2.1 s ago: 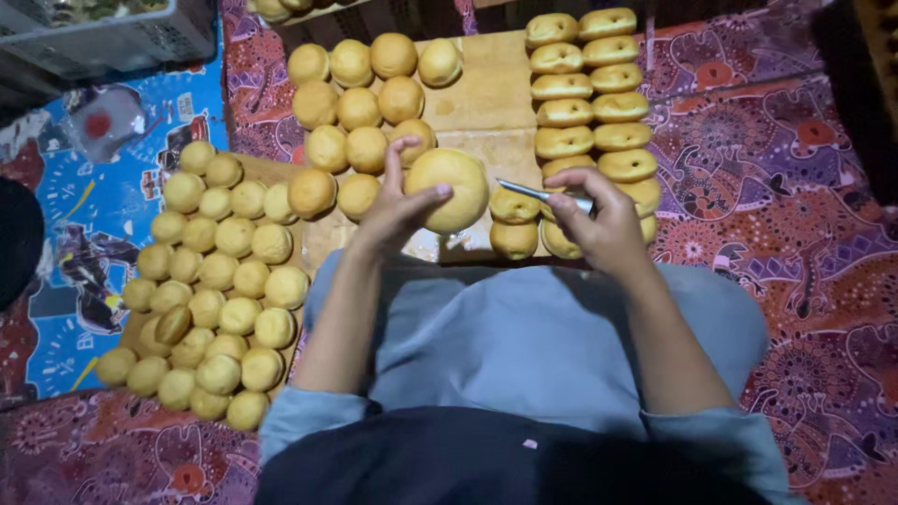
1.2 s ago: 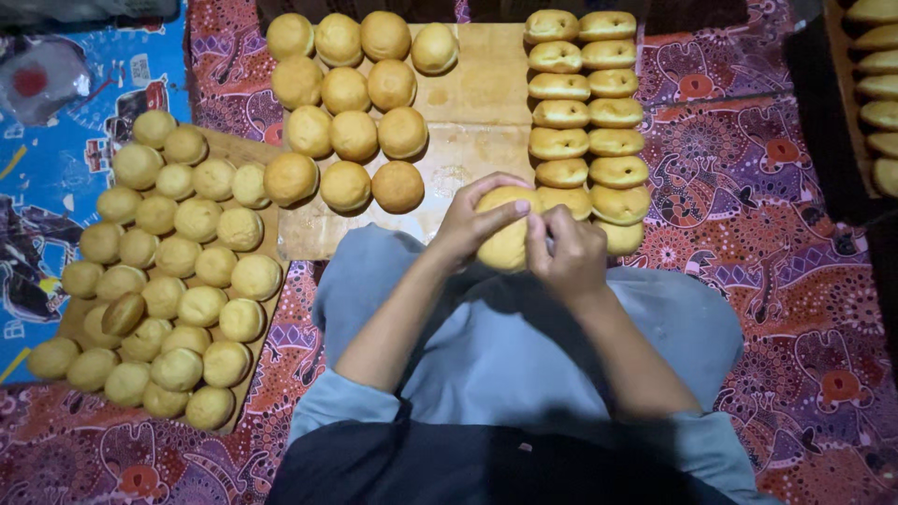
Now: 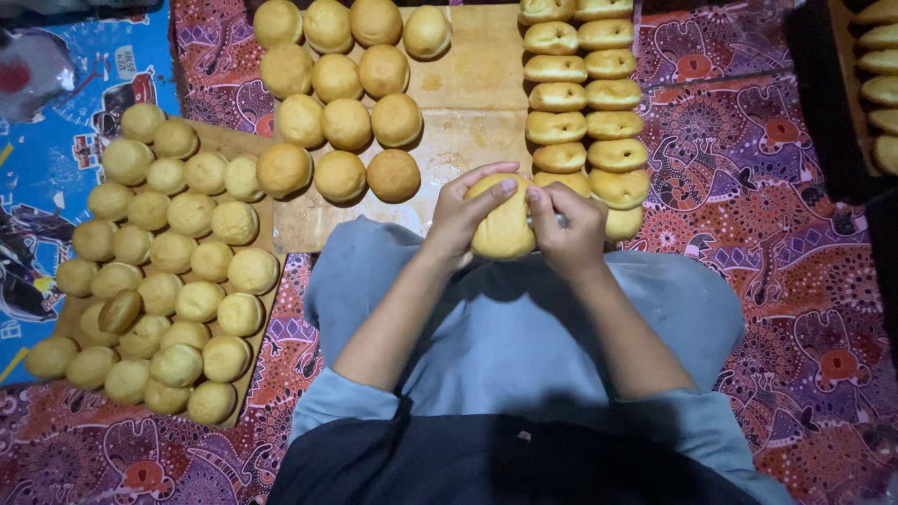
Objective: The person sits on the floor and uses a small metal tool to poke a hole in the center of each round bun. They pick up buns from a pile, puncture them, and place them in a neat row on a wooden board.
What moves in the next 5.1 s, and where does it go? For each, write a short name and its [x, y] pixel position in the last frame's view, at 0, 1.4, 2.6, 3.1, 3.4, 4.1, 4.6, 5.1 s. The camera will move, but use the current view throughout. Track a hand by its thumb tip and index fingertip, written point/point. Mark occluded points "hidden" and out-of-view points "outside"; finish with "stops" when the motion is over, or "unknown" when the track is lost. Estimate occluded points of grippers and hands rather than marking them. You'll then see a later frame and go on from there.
pointed metal tool: [560, 219] hidden [658, 163] [644, 166] [638, 164] [621, 166] [572, 166] [571, 191]
pale yellow round bun: [502, 217] [514, 219] [513, 150] [508, 148] [507, 150] stops
golden brown round bun: [393, 175] [393, 175] [393, 175] [393, 175] [393, 175] [399, 174] [450, 165] [490, 162]
left hand: [511, 186]/[517, 170] [511, 190]/[515, 173] [497, 166]/[500, 142] [487, 160]/[497, 135] [501, 159]/[496, 135] [379, 150]/[357, 150] [454, 153]/[427, 133] [471, 134]/[477, 112]
right hand: [534, 189]/[534, 205] [556, 177]/[555, 195] [691, 134]/[679, 153] [676, 138]/[664, 155] [667, 136]/[658, 155] [649, 134]/[640, 151] [578, 165]/[581, 161] [583, 184]/[587, 186]

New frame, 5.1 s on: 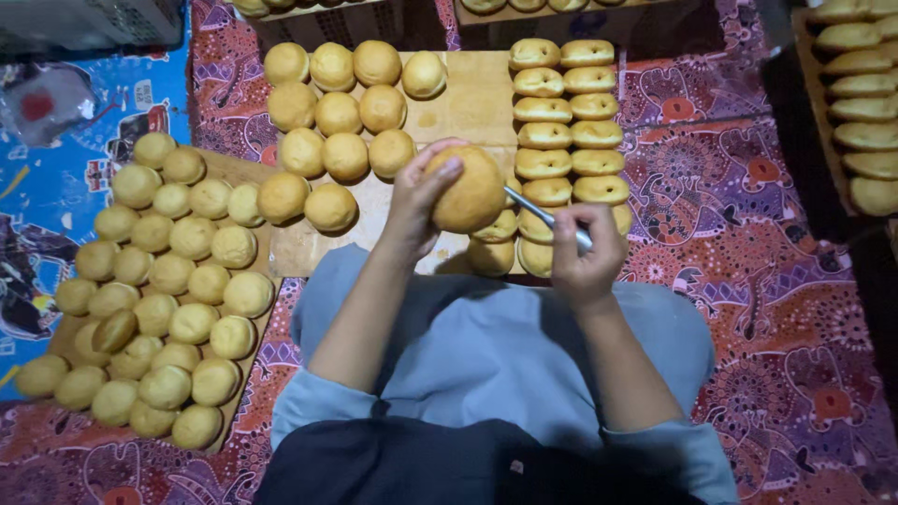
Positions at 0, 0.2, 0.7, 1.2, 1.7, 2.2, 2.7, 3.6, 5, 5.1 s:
pointed metal tool: [549, 219] [552, 226] [571, 243] [576, 233] [567, 234] [604, 208] [643, 180] [608, 176] [509, 219] [509, 216]
golden brown round bun: [466, 188] [479, 195] [512, 235] [510, 236] [514, 244] [524, 199] [490, 161] stops
golden round bun: [391, 153] [391, 153] [391, 153] [391, 153] [391, 153] [391, 153] [391, 153] [414, 169] [461, 203] [451, 196]
left hand: [457, 165]/[465, 146] [481, 173]/[489, 155] [530, 203]/[537, 193] [528, 209]/[534, 200] [522, 210]/[523, 198] [530, 235]/[521, 165] [477, 169]/[497, 146] [425, 169]/[375, 130] [469, 184]/[476, 166] [465, 180]/[472, 163]
right hand: [559, 213]/[564, 215] [568, 219]/[574, 228] [560, 207]/[558, 225] [545, 208]/[539, 219] [537, 211]/[534, 220] [586, 174]/[583, 186] [676, 154]/[666, 171] [610, 169]/[622, 168] [514, 197]/[515, 210] [512, 193]/[510, 202]

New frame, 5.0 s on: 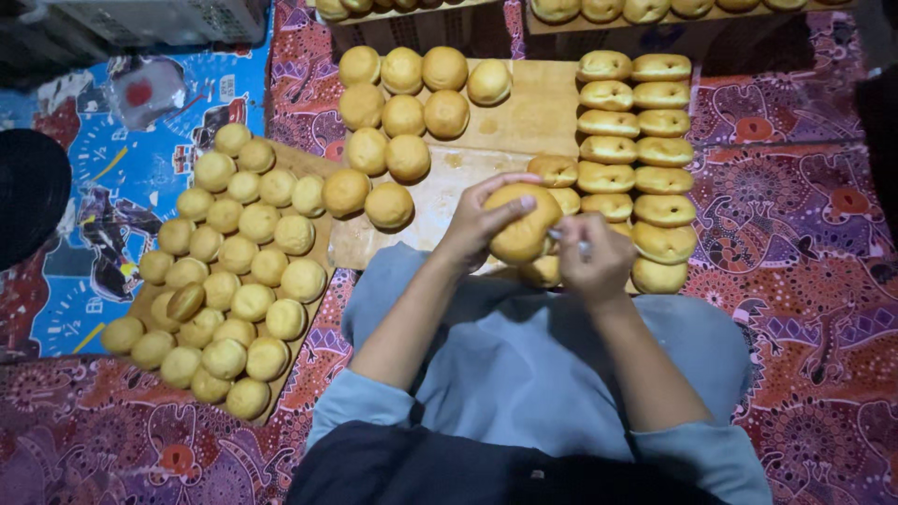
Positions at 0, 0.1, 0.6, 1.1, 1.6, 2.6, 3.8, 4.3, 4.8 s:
pointed metal tool: [567, 240] [567, 236] [591, 234] [587, 236] [592, 242] [702, 220] [727, 212] [681, 202] [632, 205]
golden round bun: [521, 222] [510, 214] [531, 229] [533, 233] [540, 238] [531, 198] [537, 135] stops
pale yellow round bun: [488, 81] [488, 81] [488, 81] [488, 81] [488, 81] [488, 81] [480, 62] [515, 84] [555, 150]
left hand: [528, 203]/[536, 184] [525, 198]/[531, 181] [546, 204]/[548, 192] [544, 201]/[548, 187] [546, 209]/[547, 197] [531, 226]/[533, 174] [479, 66]/[477, 58] [516, 101]/[504, 60] [535, 149]/[547, 109]
right hand: [573, 218]/[573, 230] [571, 214]/[568, 223] [570, 205]/[569, 222] [569, 202]/[570, 223] [577, 203]/[575, 222] [745, 189]/[719, 213] [761, 181]/[741, 207] [701, 170]/[692, 188] [636, 209]/[644, 206]

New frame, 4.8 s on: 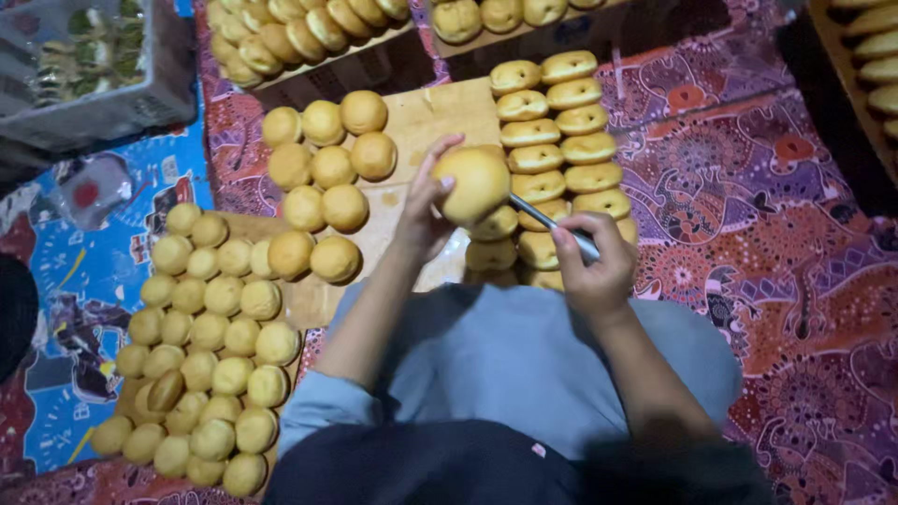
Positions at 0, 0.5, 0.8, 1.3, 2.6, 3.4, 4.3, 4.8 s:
pointed metal tool: [553, 226] [521, 275] [529, 299] [531, 279] hidden [616, 240] [593, 235] [573, 244]
pale yellow round bun: [470, 185] [454, 244] [485, 271] [483, 261] [501, 269] [482, 151] [482, 138] [482, 138]
golden round bun: [373, 156] [373, 156] [373, 156] [373, 156] [373, 156] [373, 156] [373, 156] [389, 166]
left hand: [449, 188]/[458, 146] [438, 226]/[441, 201] [493, 256]/[490, 226] [496, 238]/[493, 216] [502, 238]/[509, 229] [485, 172]/[478, 131] [426, 107]/[420, 93] [398, 171]/[383, 153]
right hand: [557, 229]/[565, 225] [529, 276]/[539, 277] [511, 275]/[522, 285] [513, 249]/[522, 262] [521, 238]/[525, 248] [636, 214]/[628, 229] [611, 207]/[605, 223] [591, 215]/[590, 230]

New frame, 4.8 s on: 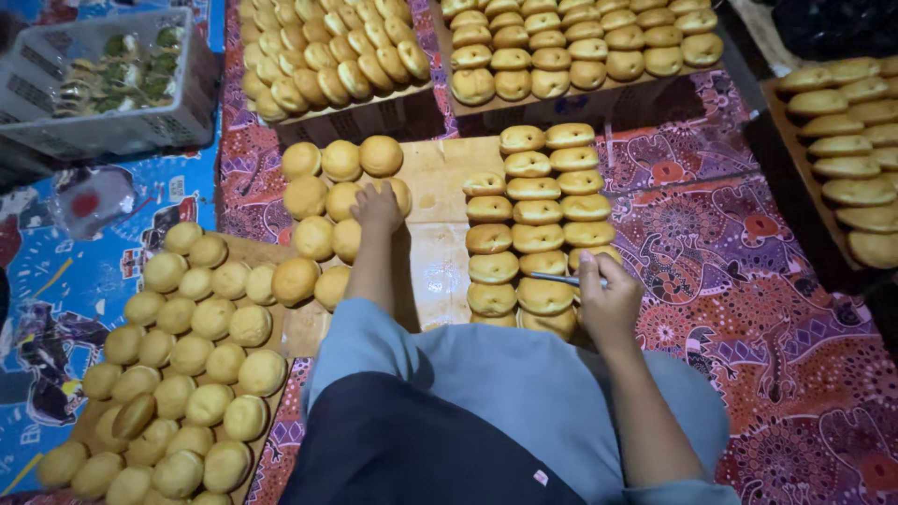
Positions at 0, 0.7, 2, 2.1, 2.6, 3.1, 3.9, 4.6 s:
pointed metal tool: [567, 279] [595, 280] [538, 267] [526, 272] [507, 307] [535, 277] [529, 292] [511, 306]
golden round bun: [393, 198] [406, 197] [423, 189] [428, 208] [439, 262] [452, 255] [456, 263] [449, 260]
left hand: [401, 204]/[388, 186] [486, 193]/[460, 163] [432, 191]/[406, 158] [430, 201]/[414, 175] [417, 247]/[413, 225] [446, 262]/[428, 225] [448, 270]/[441, 230] [434, 257]/[430, 226]
right hand: [585, 254]/[583, 268] [617, 256]/[611, 270] [540, 269]/[546, 262] [529, 274]/[533, 266] [518, 308]/[525, 303] [547, 278]/[550, 276] [542, 293]/[547, 289] [522, 304]/[529, 303]

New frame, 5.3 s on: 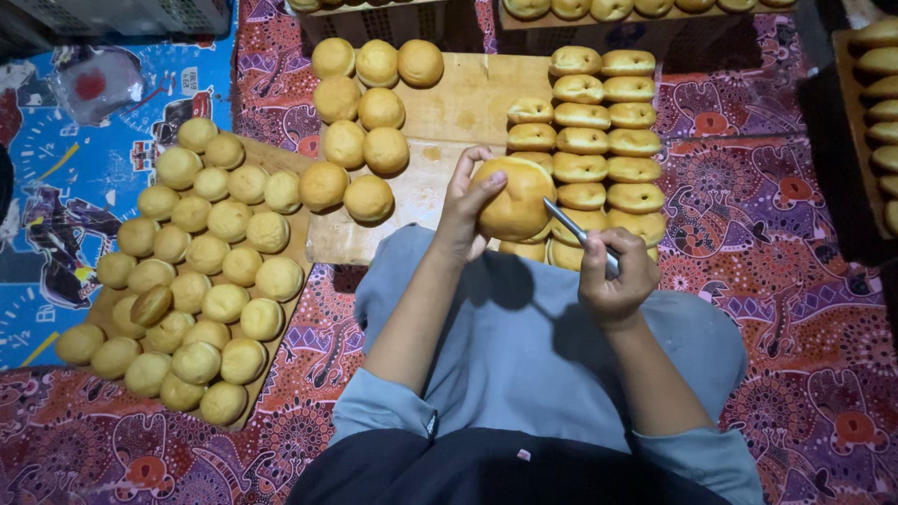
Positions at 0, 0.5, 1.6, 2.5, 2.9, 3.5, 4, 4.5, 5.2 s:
pointed metal tool: [581, 234] [568, 239] [596, 256] [600, 257] [639, 237] [692, 209] [636, 214] [642, 182] [697, 158]
golden round bun: [512, 198] [511, 206] [543, 235] [547, 242] [547, 228] [530, 132] [509, 83] [521, 88] [521, 88]
golden round bun: [420, 62] [420, 62] [420, 62] [420, 62] [420, 62] [420, 62] [420, 62] [420, 62] [461, 101]
left hand: [501, 177]/[488, 156] [513, 189]/[513, 162] [553, 208]/[557, 193] [558, 211]/[565, 195] [570, 249]/[559, 192] [517, 156]/[552, 106] [506, 83]/[521, 62] [473, 55]/[466, 31] [448, 111]/[436, 107]
right hand: [593, 237]/[600, 236] [585, 237]/[596, 244] [592, 221]/[591, 245] [577, 225]/[579, 243] [583, 213]/[585, 225] [700, 209]/[707, 199] [647, 204]/[648, 207] [651, 194]/[651, 183] [811, 177]/[719, 156]

